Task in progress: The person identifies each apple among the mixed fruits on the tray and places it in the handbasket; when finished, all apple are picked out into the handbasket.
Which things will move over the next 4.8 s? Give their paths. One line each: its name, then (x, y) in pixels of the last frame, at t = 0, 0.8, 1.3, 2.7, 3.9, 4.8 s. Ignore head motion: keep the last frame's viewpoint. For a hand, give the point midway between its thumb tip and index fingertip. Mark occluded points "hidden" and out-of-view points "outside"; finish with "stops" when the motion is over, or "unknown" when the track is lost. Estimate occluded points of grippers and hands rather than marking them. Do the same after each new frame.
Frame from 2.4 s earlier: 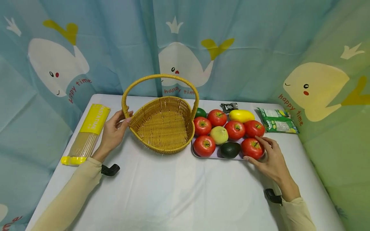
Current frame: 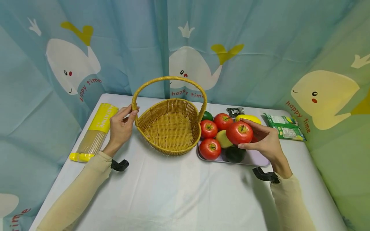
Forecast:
red apple: (239, 133) (212, 132) (200, 129) (170, 118) (164, 114) (161, 118)
right hand: (248, 133) (221, 131) (208, 128) (177, 115) (171, 113) (169, 116)

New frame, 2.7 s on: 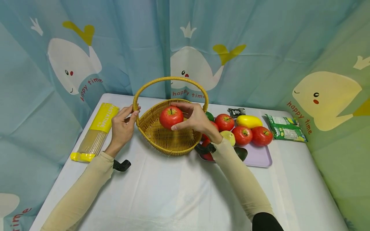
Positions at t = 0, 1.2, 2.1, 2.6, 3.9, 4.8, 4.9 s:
red apple: (171, 118) (165, 114) (163, 118) stops
right hand: (178, 115) (172, 113) (170, 117) (168, 119) (214, 133) (218, 149) (218, 150)

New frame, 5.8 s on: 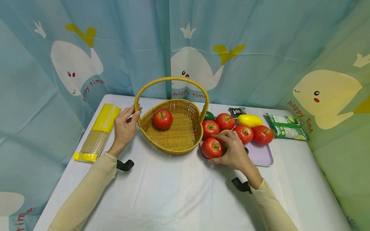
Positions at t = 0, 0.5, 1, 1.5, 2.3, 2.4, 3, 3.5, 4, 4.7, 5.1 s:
red apple: (213, 148) (213, 143) (211, 134) (197, 124) (182, 113) (182, 113) (177, 108) (177, 108) (178, 110) (178, 115) (178, 115)
right hand: (218, 149) (219, 142) (218, 134) (205, 123) (188, 112) (187, 111) (181, 106) (182, 106) (184, 109) (184, 115) (183, 115)

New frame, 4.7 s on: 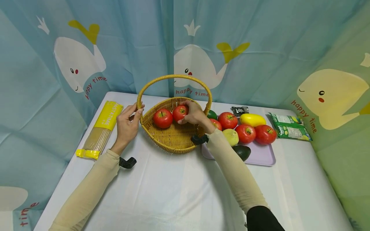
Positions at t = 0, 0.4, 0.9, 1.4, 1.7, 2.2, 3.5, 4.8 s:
right hand: (186, 113) (185, 113) (184, 114) (199, 118) (219, 122) (248, 124) (273, 131) (280, 132)

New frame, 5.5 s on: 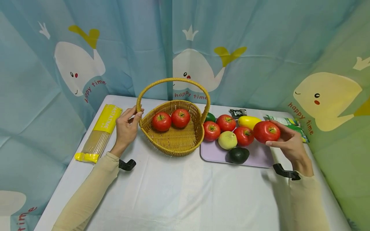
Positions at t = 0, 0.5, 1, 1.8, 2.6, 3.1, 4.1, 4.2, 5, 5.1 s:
red apple: (267, 132) (254, 131) (235, 131) (206, 130) (185, 129) (176, 127) (168, 130) (167, 131) (165, 137) (165, 137)
right hand: (275, 131) (261, 130) (242, 131) (213, 130) (192, 128) (183, 127) (176, 129) (174, 130) (172, 137) (172, 137)

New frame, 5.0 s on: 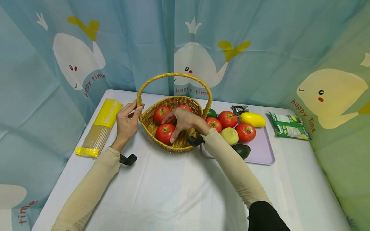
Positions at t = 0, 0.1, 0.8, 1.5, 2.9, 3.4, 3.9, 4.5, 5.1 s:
red apple: (246, 132) (246, 132) (246, 132) (246, 132) (246, 132) (246, 132) (247, 133) (248, 134) (253, 135)
right hand: (173, 133) (173, 133) (176, 133) (177, 132) (250, 122) (257, 130) (255, 130) (256, 131) (261, 132)

